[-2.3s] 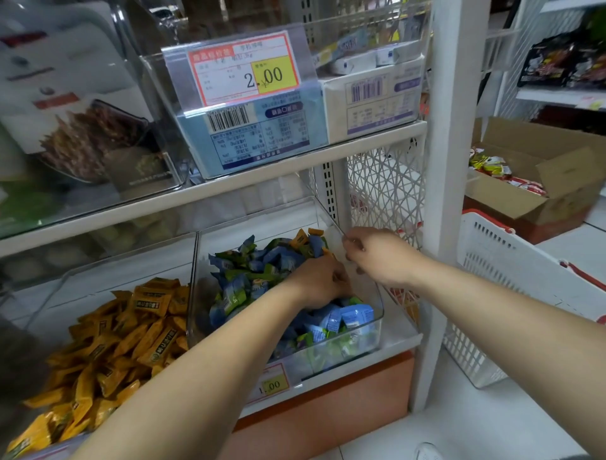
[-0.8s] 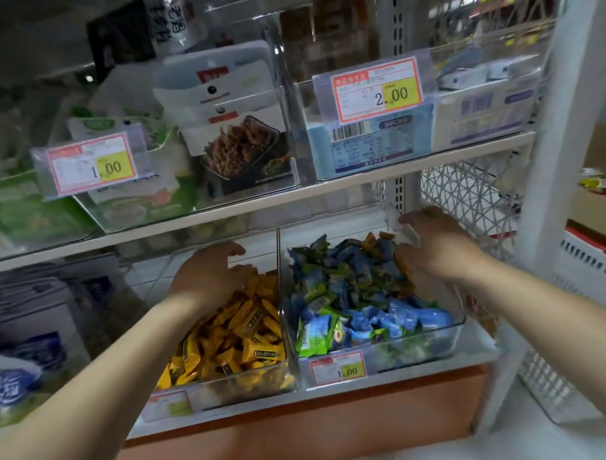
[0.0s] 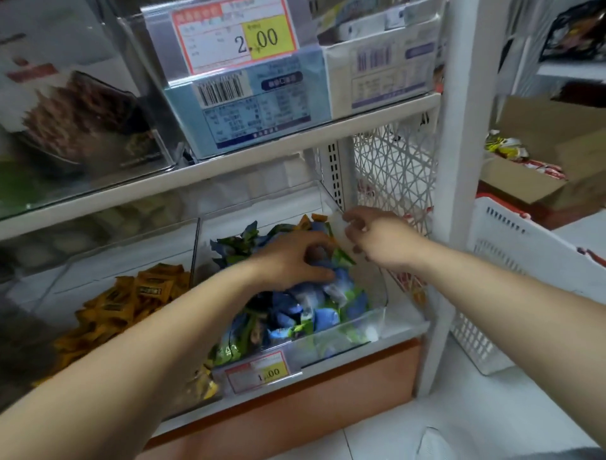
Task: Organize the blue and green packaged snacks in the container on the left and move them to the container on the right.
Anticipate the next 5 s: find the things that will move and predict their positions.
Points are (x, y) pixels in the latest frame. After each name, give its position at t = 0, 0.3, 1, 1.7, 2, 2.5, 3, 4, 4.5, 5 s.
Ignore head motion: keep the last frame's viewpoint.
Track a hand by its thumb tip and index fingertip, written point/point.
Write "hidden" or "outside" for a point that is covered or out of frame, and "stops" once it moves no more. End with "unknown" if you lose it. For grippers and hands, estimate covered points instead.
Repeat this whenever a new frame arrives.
bunch of orange snack packets: hidden (336, 280) (351, 281) (332, 256) (300, 221) (296, 222) (347, 194) (359, 213) (352, 188) (358, 193)
orange snack packet: hidden hidden hidden hidden hidden hidden hidden (338, 269) (333, 194) hidden
left hand: (335, 274)/(335, 252) (267, 235)/(263, 222) (368, 302)/(352, 267) (345, 273)/(341, 262) (315, 228)/(311, 221) (300, 212)/(299, 207) (326, 197)/(337, 205) (340, 287)/(346, 263) (339, 196)/(332, 189) (346, 197)/(350, 192)
right hand: (344, 220)/(341, 216) (342, 221)/(339, 214) (347, 224)/(344, 219) (346, 225)/(344, 222) (341, 202)/(333, 188) (312, 229)/(308, 194) (332, 207)/(328, 190) (347, 223)/(346, 211) (347, 179)/(337, 185) (344, 188)/(345, 195)

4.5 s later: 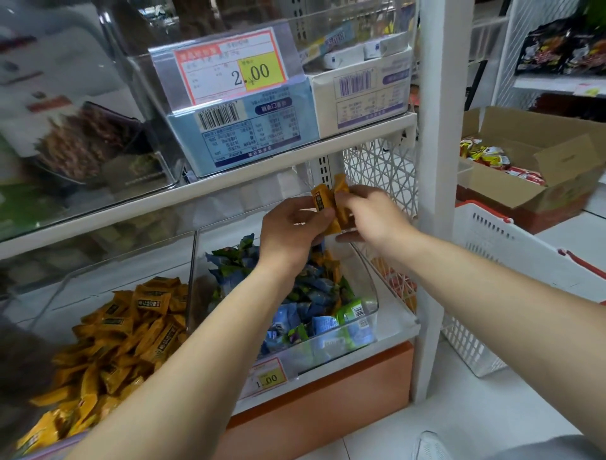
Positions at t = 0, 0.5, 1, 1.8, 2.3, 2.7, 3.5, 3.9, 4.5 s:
bunch of orange snack packets: (342, 199) (348, 204) (349, 207) (350, 215) (346, 205) (265, 218) hidden hidden hidden
bunch of orange snack packets: hidden (330, 265) (332, 262) (332, 263) (319, 240) (215, 241) hidden hidden hidden
left hand: (330, 207)/(323, 201) (336, 208)/(340, 204) (339, 273)/(328, 249) (343, 284)/(331, 261) (333, 246)/(324, 234) (213, 227)/(206, 225) (106, 290)/(102, 268) (143, 328)/(139, 289) (177, 283)/(167, 266)
right hand: (336, 191)/(328, 197) (334, 199)/(335, 206) (336, 205)/(341, 212) (335, 213)/(351, 211) (333, 202)/(341, 208) (247, 211)/(260, 227) (142, 291)/(146, 253) (170, 307)/(167, 278) (178, 306)/(186, 266)

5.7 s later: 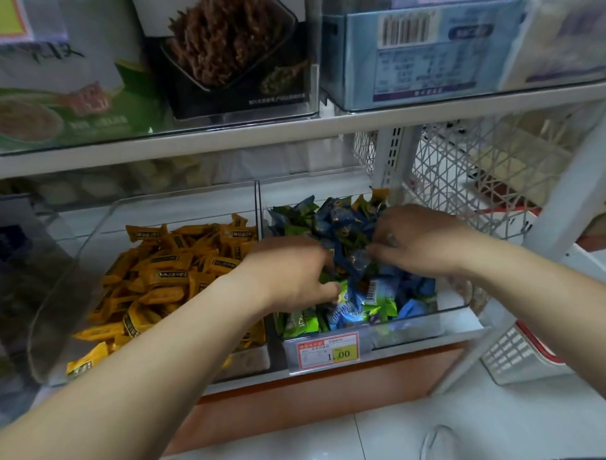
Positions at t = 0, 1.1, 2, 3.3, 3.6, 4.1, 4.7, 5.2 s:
orange snack packet: hidden (307, 225) (317, 195) (293, 236) (294, 237) (295, 242) (292, 230) (277, 203)
orange snack packet: (379, 196) (360, 202) (338, 213) hidden hidden hidden hidden hidden
orange snack packet: hidden hidden hidden hidden (355, 275) (356, 266) (367, 235) (311, 196)
left hand: (346, 280)/(328, 267) (308, 226)/(309, 221) (311, 195)/(306, 197) (306, 243)/(302, 217) (306, 244)/(303, 217) (309, 250)/(307, 225) (305, 236)/(300, 216) (295, 188)/(293, 187)
right hand: (366, 250)/(389, 257) (362, 195)/(347, 188) (348, 205)/(351, 198) (352, 267)/(336, 249) (372, 228)/(360, 222) (364, 292)/(339, 260) (354, 238)/(352, 212) (300, 214)/(300, 190)

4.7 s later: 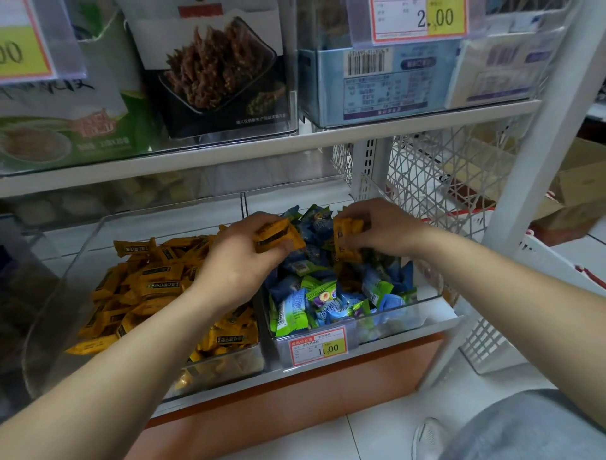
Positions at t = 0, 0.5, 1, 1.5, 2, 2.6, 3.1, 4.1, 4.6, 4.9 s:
orange snack packet: (278, 235) (264, 211) (184, 224) hidden hidden hidden hidden hidden hidden hidden
orange snack packet: (347, 238) (295, 203) hidden hidden hidden hidden hidden hidden hidden hidden
bunch of orange snack packets: hidden hidden hidden hidden (337, 277) (344, 237) (302, 222) (264, 234) (272, 230) (267, 229)
left hand: (291, 240)/(286, 222) (280, 196)/(278, 196) (202, 233)/(189, 203) (319, 259)/(315, 237) (336, 302)/(323, 285) (340, 273)/(319, 242) (314, 229)/(312, 213) (287, 246)/(273, 231) (292, 239)/(279, 226) (287, 236)/(275, 224)
right hand: (336, 241)/(333, 218) (286, 220)/(285, 199) (254, 218)/(253, 214) (338, 246)/(331, 243) (343, 290)/(328, 274) (346, 233)/(345, 231) (324, 210)/(320, 219) (322, 268)/(322, 259) (311, 269)/(313, 262) (315, 250)/(312, 245)

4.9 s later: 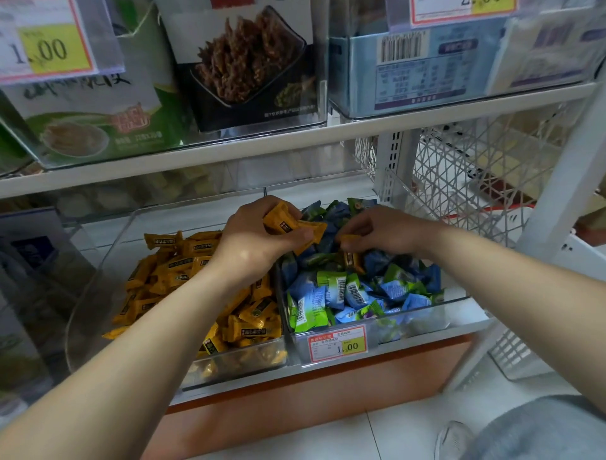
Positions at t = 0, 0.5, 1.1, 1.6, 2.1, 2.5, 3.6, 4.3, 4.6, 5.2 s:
bunch of orange snack packets: (292, 223) (279, 210) (231, 215) hidden hidden hidden hidden hidden hidden hidden
orange snack packet: (351, 252) (335, 222) (261, 234) hidden hidden hidden hidden hidden hidden hidden
orange snack packet: hidden hidden hidden hidden hidden (346, 209) (273, 233) (277, 235) (280, 236) hidden
orange snack packet: hidden hidden hidden hidden hidden hidden (337, 297) (339, 295) (338, 295) (307, 237)
left hand: (311, 231)/(299, 218) (298, 205)/(293, 203) (268, 224)/(252, 203) (297, 242)/(293, 215) (348, 283)/(347, 261) (357, 237)/(335, 194) (287, 241)/(280, 219) (291, 243)/(287, 221) (294, 243)/(289, 222) (292, 213)/(305, 208)
right hand: (338, 246)/(335, 240) (342, 199)/(331, 195) (271, 211)/(270, 219) (350, 233)/(344, 232) (341, 261)/(341, 245) (350, 226)/(345, 218) (357, 229)/(354, 224) (345, 299)/(335, 280) (336, 304)/(328, 285) (317, 215)/(316, 212)

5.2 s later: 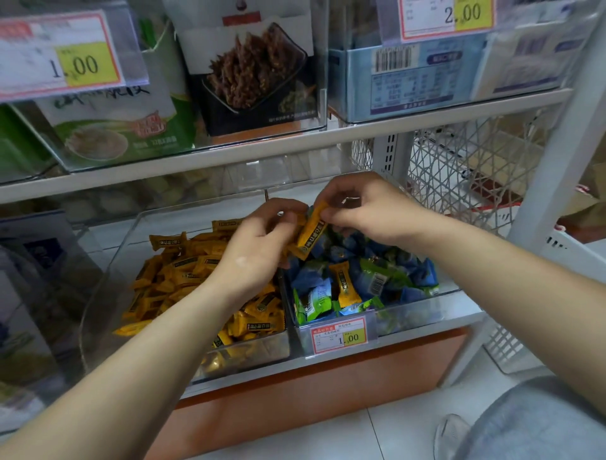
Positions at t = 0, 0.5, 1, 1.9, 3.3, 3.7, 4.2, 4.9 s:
orange snack packet: (310, 232) (260, 218) hidden hidden hidden hidden hidden hidden
orange snack packet: (344, 284) (344, 285) (282, 239) hidden hidden hidden hidden hidden
bunch of orange snack packets: hidden hidden hidden hidden (317, 289) (306, 293) (307, 295) (319, 235)
left hand: (294, 212)/(307, 207) (272, 221)/(270, 209) (292, 209)/(292, 205) (310, 298)/(309, 281) (298, 269)/(285, 229) (296, 269)/(285, 228) (298, 270)/(286, 228) (295, 266)/(283, 229)
right hand: (318, 214)/(316, 210) (339, 295)/(328, 263) (301, 231)/(301, 209) (319, 306)/(302, 272) (325, 262)/(310, 248) (306, 299)/(311, 278) (298, 322)/(309, 297) (304, 255)/(310, 241)

